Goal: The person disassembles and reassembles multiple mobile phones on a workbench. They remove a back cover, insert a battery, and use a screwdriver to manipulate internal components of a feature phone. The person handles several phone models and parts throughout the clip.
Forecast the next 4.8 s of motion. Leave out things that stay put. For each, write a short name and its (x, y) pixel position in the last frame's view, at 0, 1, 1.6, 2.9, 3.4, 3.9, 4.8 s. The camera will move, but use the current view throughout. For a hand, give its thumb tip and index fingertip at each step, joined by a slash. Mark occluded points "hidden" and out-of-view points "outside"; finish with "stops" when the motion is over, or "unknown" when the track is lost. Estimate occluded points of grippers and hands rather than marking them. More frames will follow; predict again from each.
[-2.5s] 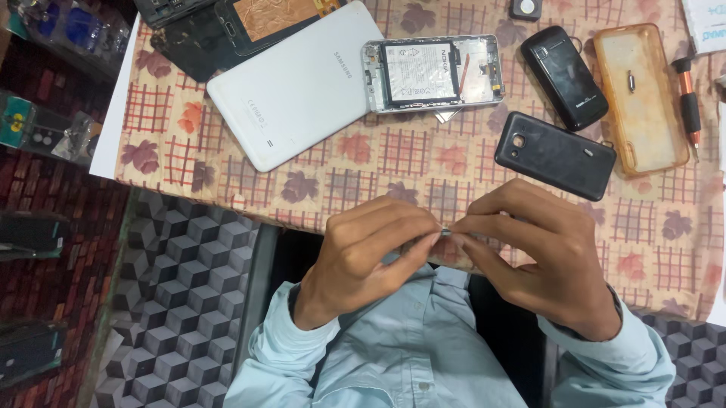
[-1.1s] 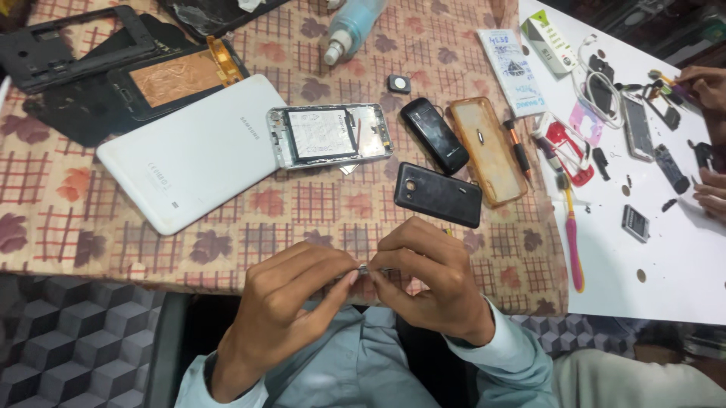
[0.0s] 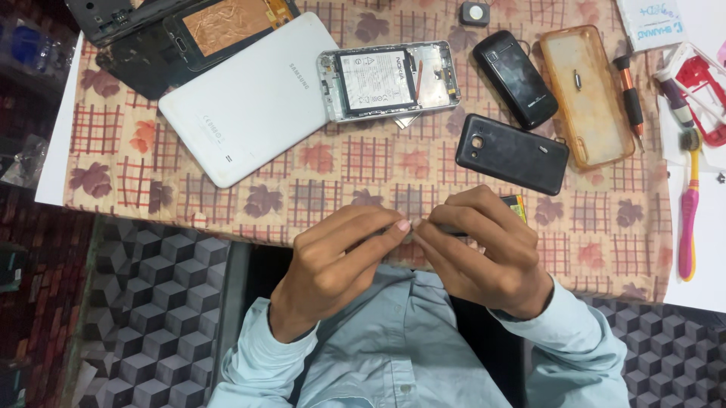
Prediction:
left hand: (376, 239)/(401, 221) (381, 239)/(399, 224) (398, 238)/(396, 228) (384, 243)/(391, 231) (385, 249)/(392, 238) (391, 249)/(392, 239) (381, 243)/(391, 232)

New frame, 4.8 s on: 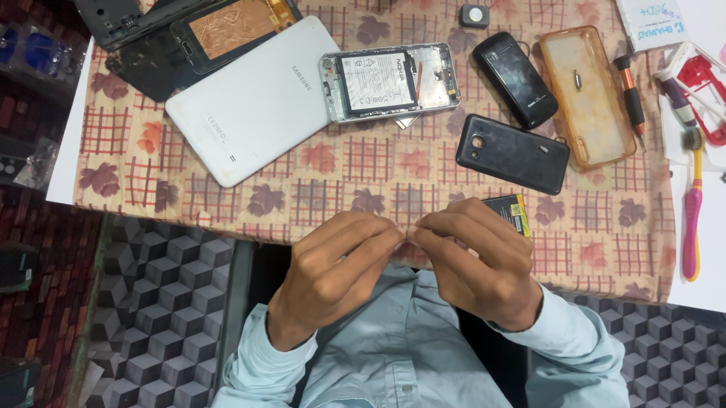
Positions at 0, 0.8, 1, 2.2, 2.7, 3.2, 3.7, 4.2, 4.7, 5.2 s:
silver phone chassis: (407, 235) (410, 220) (411, 218) (414, 223) (421, 220) (415, 212) (411, 215) stops
left hand: (384, 241)/(393, 230) (379, 236)/(400, 219) (381, 238)/(401, 218) (385, 241)/(404, 223) (370, 241)/(392, 224) (365, 242)/(383, 222) (364, 251)/(383, 227) (368, 253)/(379, 225) (372, 254)/(383, 202) (381, 238)/(376, 216)
right hand: (426, 236)/(418, 226) (432, 235)/(422, 223) (436, 235)/(423, 220) (428, 232)/(431, 224) (453, 244)/(466, 245) (480, 229)/(470, 224) (442, 243)/(428, 234) (401, 256)/(388, 239) (435, 250)/(417, 240) (431, 236)/(421, 227)

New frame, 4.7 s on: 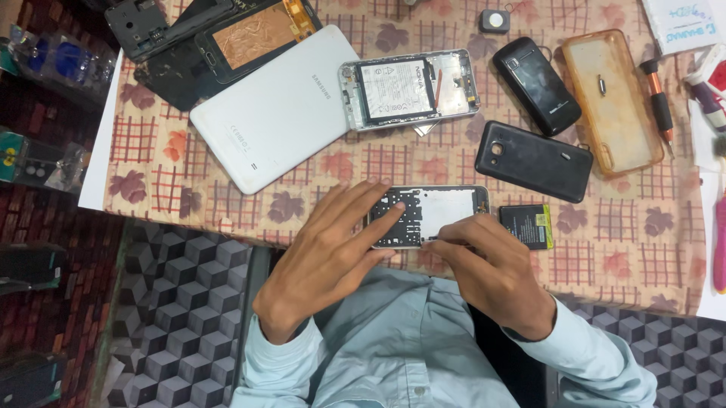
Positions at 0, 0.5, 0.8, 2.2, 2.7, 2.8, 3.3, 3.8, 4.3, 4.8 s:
silver phone chassis: (429, 216) (425, 220) (416, 215) (406, 213) (404, 207) (406, 206) (411, 205) stops
left hand: (388, 256)/(398, 205) (396, 240)/(392, 218) (400, 230)/(393, 212) (399, 229)/(391, 211) (391, 225)/(390, 209) (389, 226)/(390, 212) (391, 227)/(393, 213) (390, 231)/(395, 218) (387, 222)/(395, 213) (397, 220)/(394, 211)
right hand: (451, 252)/(432, 243) (446, 238)/(436, 229) (431, 231)/(420, 222) (427, 222)/(413, 214) (421, 214)/(416, 204) (420, 214)/(417, 206) (427, 216)/(428, 209) (422, 219)/(429, 212) (421, 217)/(426, 208) (418, 213)/(428, 203)

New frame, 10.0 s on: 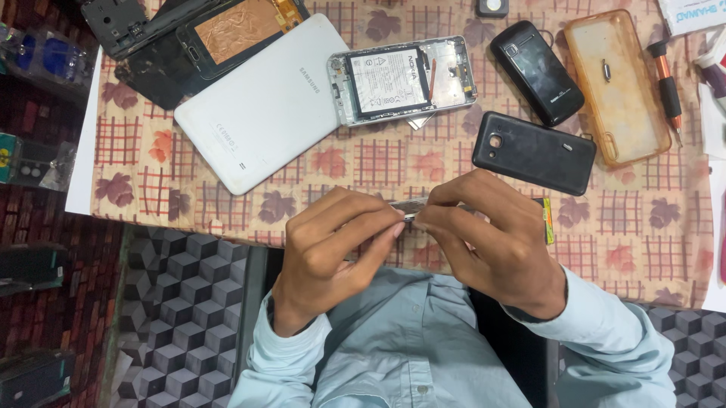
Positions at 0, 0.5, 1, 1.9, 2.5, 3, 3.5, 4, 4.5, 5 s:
silver phone chassis: (413, 209) (415, 207) (415, 207) (416, 210) (416, 211) (415, 210) (414, 210) (412, 210) (414, 208) (431, 160)
left hand: (395, 224)/(396, 215) (391, 222)/(395, 214) (392, 227)/(397, 215) (395, 236)/(398, 222) (395, 231)/(395, 220) (390, 238)/(396, 224) (387, 238)/(393, 219) (388, 233)/(393, 219) (386, 231)/(394, 217) (361, 236)/(373, 219)
right hand: (428, 224)/(425, 214) (429, 222)/(426, 215) (438, 226)/(429, 215) (426, 226)/(427, 220) (420, 230)/(429, 223) (422, 230)/(427, 225) (424, 233)/(426, 223) (416, 231)/(421, 218) (420, 228)/(421, 217) (434, 248)/(421, 220)

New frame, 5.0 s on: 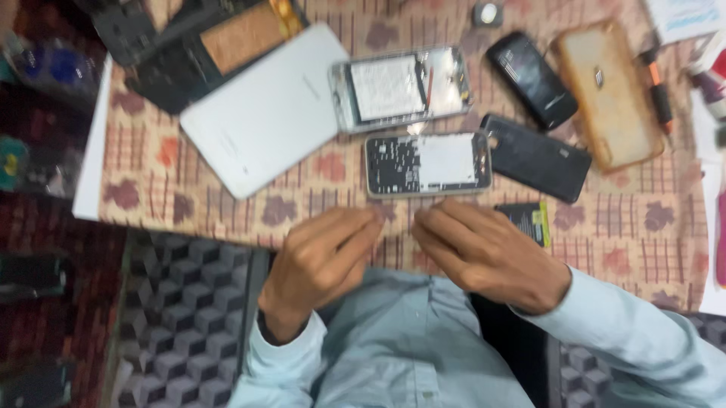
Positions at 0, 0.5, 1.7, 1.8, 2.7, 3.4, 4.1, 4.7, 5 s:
silver phone chassis: (428, 164) (434, 164) (430, 188) (431, 187) (429, 190) (436, 198) (425, 174) stops
small thin side-button strip: hidden hidden hidden hidden hidden (582, 160) (601, 119) (613, 87) (627, 95)
left hand: (360, 239)/(372, 221) (389, 212)/(388, 176) (389, 230)/(395, 180) (389, 228)/(395, 180) (396, 239)/(396, 184) (396, 243)/(407, 201) (400, 196)/(392, 147) (400, 227)/(385, 149) (406, 231)/(384, 149)
right hand: (432, 250)/(419, 223) (450, 222)/(433, 205) (420, 239)/(419, 220) (421, 237)/(418, 220) (431, 249)/(442, 235) (607, 175)/(601, 165) (614, 117)/(614, 109) (624, 93)/(624, 81) (644, 80)/(642, 78)

